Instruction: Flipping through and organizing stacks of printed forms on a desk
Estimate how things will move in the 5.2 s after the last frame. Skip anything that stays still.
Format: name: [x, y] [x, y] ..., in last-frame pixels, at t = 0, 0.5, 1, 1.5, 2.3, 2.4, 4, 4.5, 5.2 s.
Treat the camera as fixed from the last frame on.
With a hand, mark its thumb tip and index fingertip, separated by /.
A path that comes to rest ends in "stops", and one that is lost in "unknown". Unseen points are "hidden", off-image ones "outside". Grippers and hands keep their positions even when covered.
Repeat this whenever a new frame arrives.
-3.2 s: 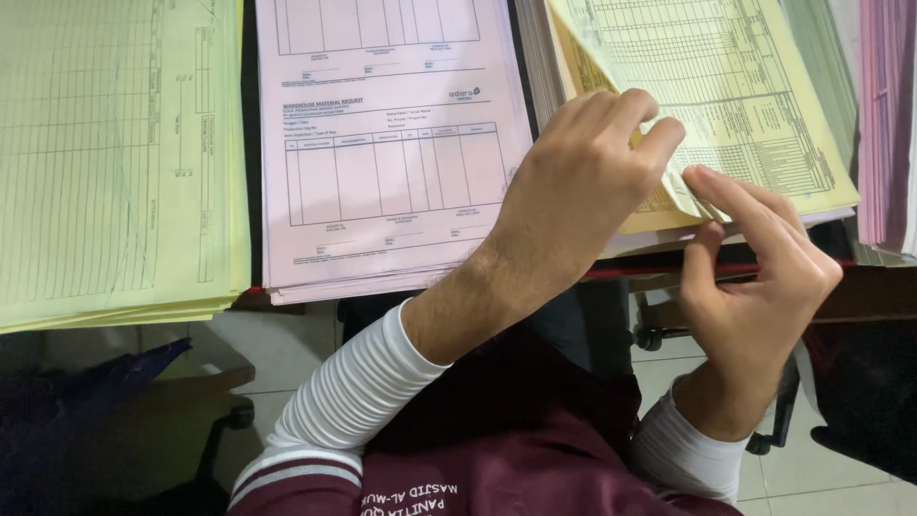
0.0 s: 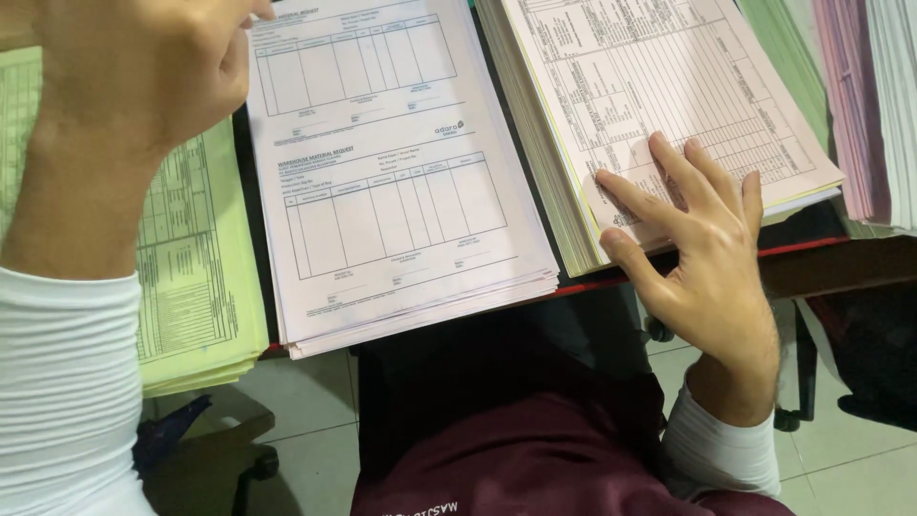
pink form with dense sideways table: [659, 79] [673, 78] [682, 80] [662, 66] [421, 128] [398, 128] [396, 147] stops
yellow form with two receipt tables: hidden hidden hidden [603, 77] [603, 77] [603, 77] [629, 98] [385, 170] [116, 208]
left hand: [217, 3]/[257, 11] [195, 36]/[241, 21] [199, 33]/[245, 21] [209, 40]/[251, 30] [285, 53]/[261, 39] [284, 56]/[256, 39] [399, 77]/[406, 36] [403, 267]/[410, 256] outside
right hand: [607, 236]/[599, 180] [710, 241]/[674, 158] [698, 233]/[674, 193] [746, 179]/[704, 171] [410, 272]/[381, 260] [403, 276]/[367, 266] [705, 206]/[660, 176] [525, 263]/[488, 268] [507, 261]/[494, 242]

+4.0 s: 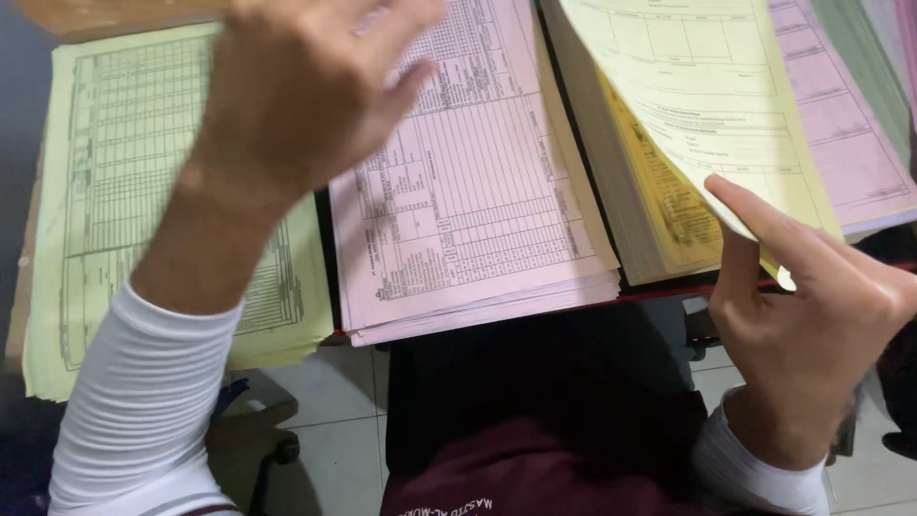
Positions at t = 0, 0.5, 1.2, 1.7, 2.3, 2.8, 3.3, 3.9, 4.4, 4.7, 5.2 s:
yellow form with two receipt tables: [695, 100] [430, 165] [96, 211] [154, 177] stops
pink form with black smudges: [853, 122] [853, 122] [853, 122] [853, 122] [853, 122] [853, 122] [853, 122] [853, 122] [730, 86] [730, 66] [481, 121]
left hand: [459, 69]/[473, 28] [455, 260]/[464, 249] [23, 340]/[49, 301] [126, 360]/[85, 296] [149, 337]/[149, 267] [383, 193]/[390, 140] [348, 62]/[355, 34] [355, 97]/[355, 78] [357, 99]/[355, 85] [358, 98]/[356, 83] [330, 60]/[321, 50]
right hand: [769, 217]/[722, 183] [574, 264]/[536, 266] [551, 261]/[540, 241] unknown

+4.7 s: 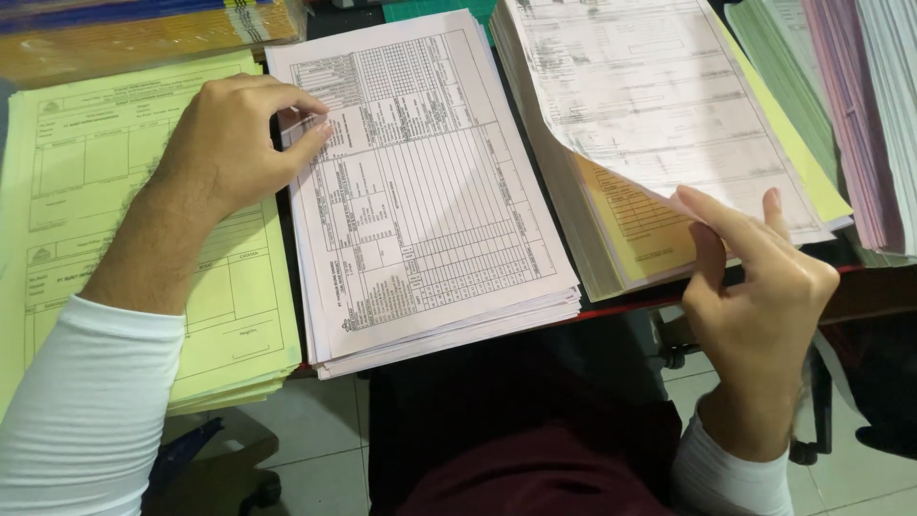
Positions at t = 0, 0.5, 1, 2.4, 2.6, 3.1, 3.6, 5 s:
pink form with black smudges: [662, 93] [437, 151] [412, 187] [429, 176] stops
yellow form with two lined sections: [795, 143] [795, 143] [795, 143] [795, 143] [689, 101] [684, 103] [683, 111] [344, 211]
left hand: [324, 130]/[322, 117] [295, 96]/[286, 87] [318, 133]/[294, 72] [316, 130]/[307, 92] stops
right hand: [704, 228]/[680, 193] [517, 306]/[441, 285] [386, 387]/[385, 280] [628, 256]/[632, 191] [629, 253]/[634, 195] [737, 203]/[749, 183] [739, 254]/[715, 222] [447, 299]/[423, 298]

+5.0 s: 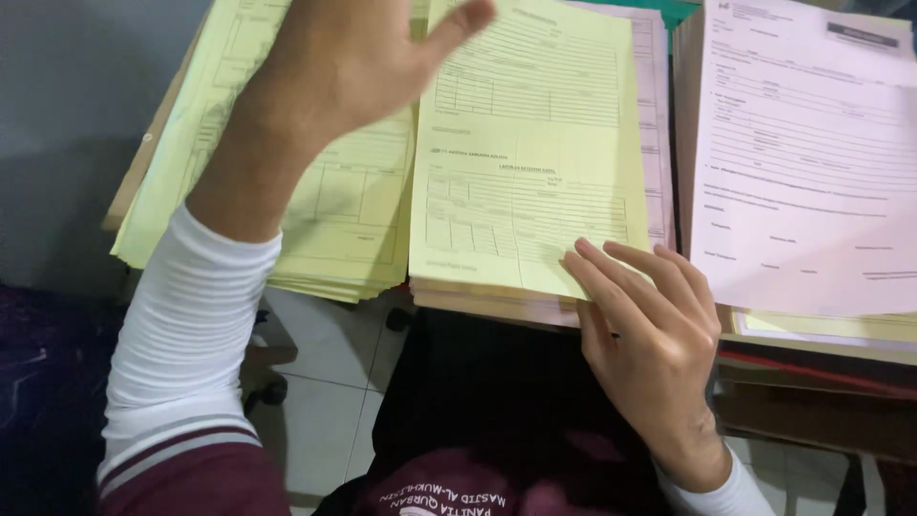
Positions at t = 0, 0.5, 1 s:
yellow form with two lined sections: [530, 151] [225, 115] outside
right hand: [584, 273]/[567, 263] [380, 311]/[392, 262] [278, 261]/[300, 199]

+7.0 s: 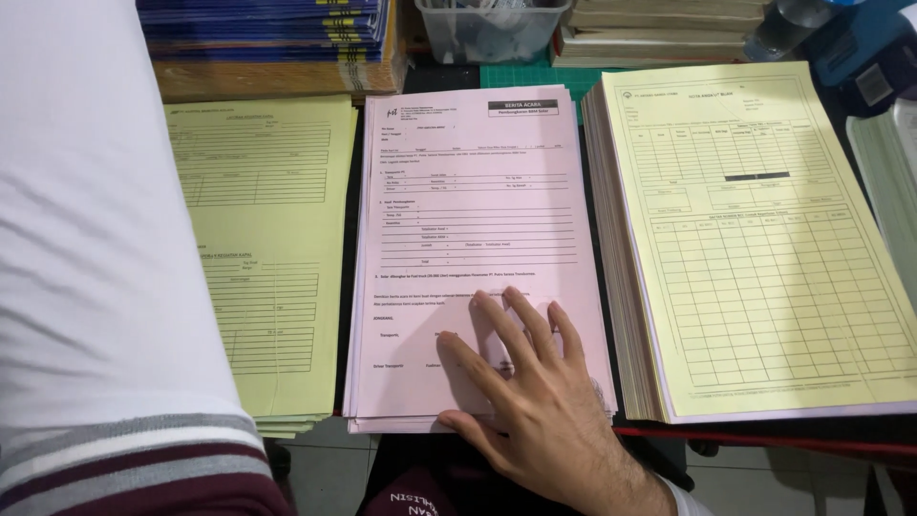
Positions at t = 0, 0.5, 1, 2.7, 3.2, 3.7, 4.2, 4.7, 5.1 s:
pink Berita Acara form with dark title box: [480, 251] outside stops
yellow grid form with black bar: [752, 229] [752, 229] [849, 252] [781, 325] [726, 296] [722, 289] [797, 305] [795, 297] [795, 297]
right hand: [438, 420]/[445, 333] [775, 512]/[754, 459] outside outside outside outside outside outside outside

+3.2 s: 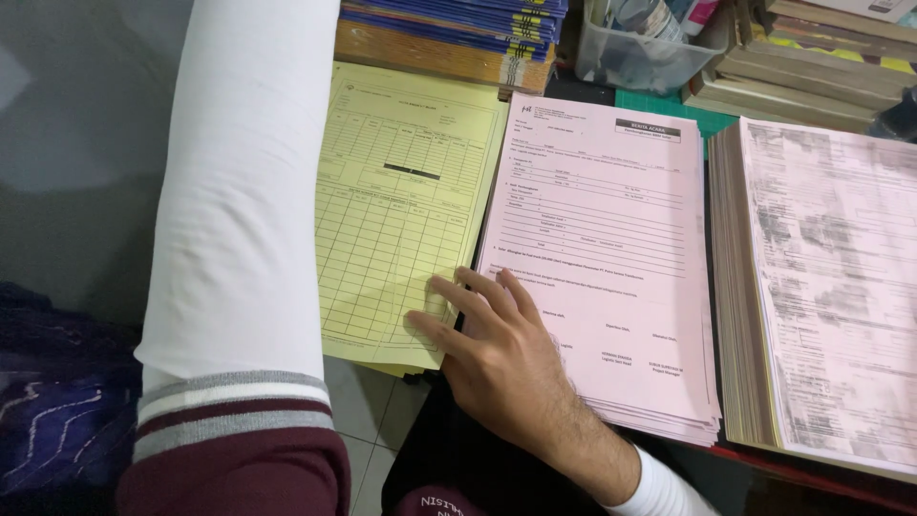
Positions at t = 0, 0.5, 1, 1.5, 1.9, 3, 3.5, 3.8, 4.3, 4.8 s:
yellow grid form with black bar: [387, 212] [387, 207] [409, 213] [388, 194] stops
left hand: [364, 56]/[349, 10] [381, 98]/[363, 60] unknown
right hand: [454, 338]/[414, 318] [459, 333]/[411, 303] [465, 337]/[413, 308] [459, 332]/[415, 300] [463, 340]/[432, 288] [831, 388]/[862, 349] [815, 386]/[844, 348] [808, 396]/[843, 339] [820, 393]/[847, 340] [836, 395]/[853, 344]

